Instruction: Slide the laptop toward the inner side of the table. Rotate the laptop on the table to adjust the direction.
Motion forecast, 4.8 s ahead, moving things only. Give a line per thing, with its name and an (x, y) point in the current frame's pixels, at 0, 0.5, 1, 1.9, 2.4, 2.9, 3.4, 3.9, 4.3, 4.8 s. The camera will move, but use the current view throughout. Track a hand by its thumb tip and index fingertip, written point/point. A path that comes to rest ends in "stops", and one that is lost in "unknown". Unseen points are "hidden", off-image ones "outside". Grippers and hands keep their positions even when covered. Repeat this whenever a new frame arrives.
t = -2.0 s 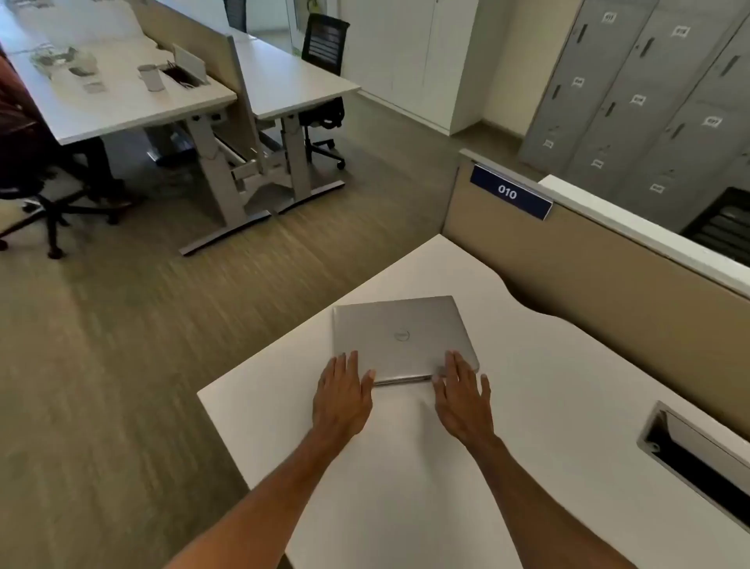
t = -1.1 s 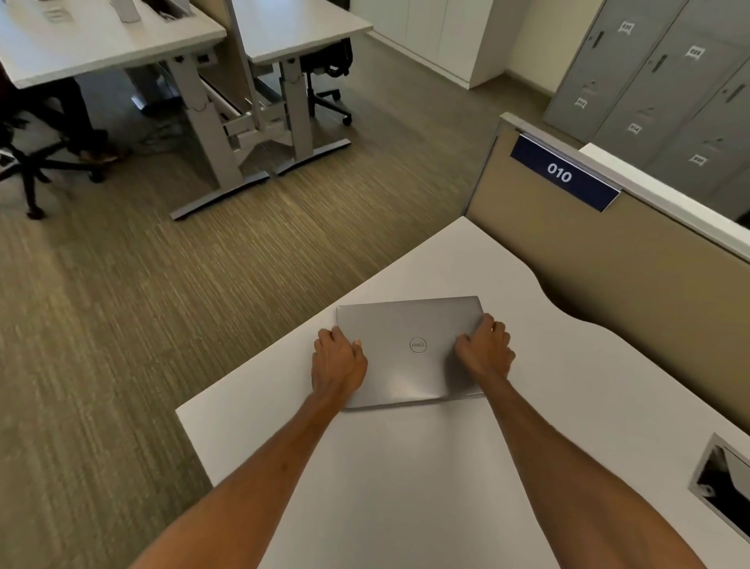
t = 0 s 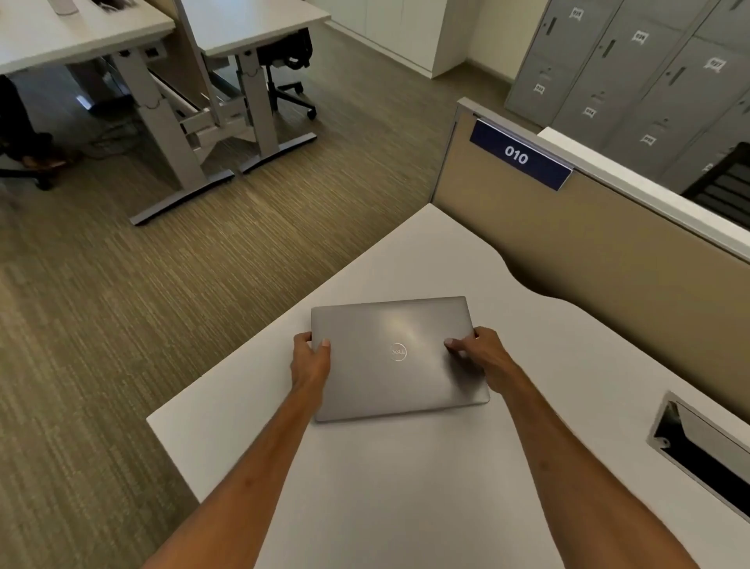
silver Dell laptop: (398, 353) (435, 427) (528, 561) outside outside outside outside outside outside outside
left hand: (325, 340)/(314, 336) (355, 402)/(342, 389) (442, 514)/(422, 486) outside outside outside outside outside outside outside
right hand: (447, 341)/(460, 343) (495, 429)/(506, 427) outside outside outside outside outside outside outside outside

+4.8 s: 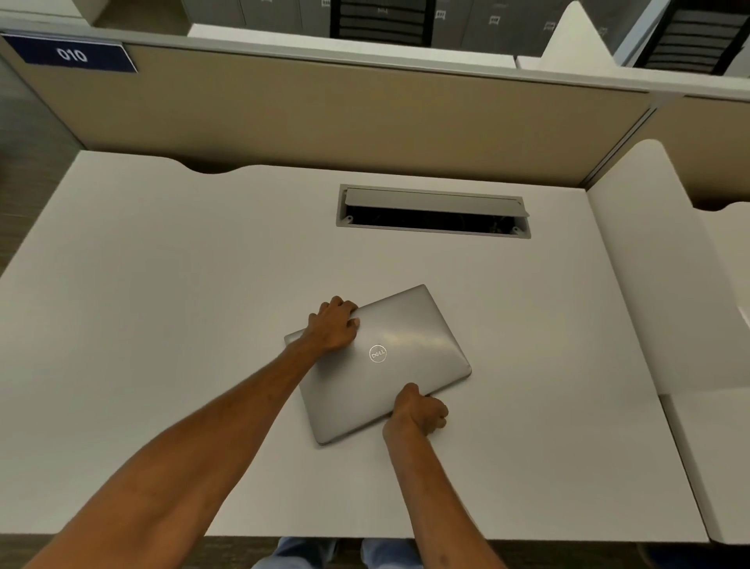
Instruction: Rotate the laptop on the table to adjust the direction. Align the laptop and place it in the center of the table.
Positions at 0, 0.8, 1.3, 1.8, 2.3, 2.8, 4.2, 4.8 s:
silver Dell laptop: (377, 355) (371, 347) (375, 355) (377, 355) (377, 355) (377, 354) (374, 363) (378, 385)
left hand: (354, 320)/(351, 311) (333, 339)/(328, 338) (342, 386)/(342, 380) (340, 400)/(344, 388) (330, 311)/(349, 288) (357, 296)/(347, 290) (312, 324)/(299, 324) (306, 369)/(292, 367)
right hand: (407, 395)/(423, 405) (417, 355)/(417, 355) (412, 333)/(414, 331) (412, 327)/(410, 316) (430, 409)/(452, 409) (411, 415)/(425, 426) (441, 385)/(441, 392) (448, 385)/(457, 388)

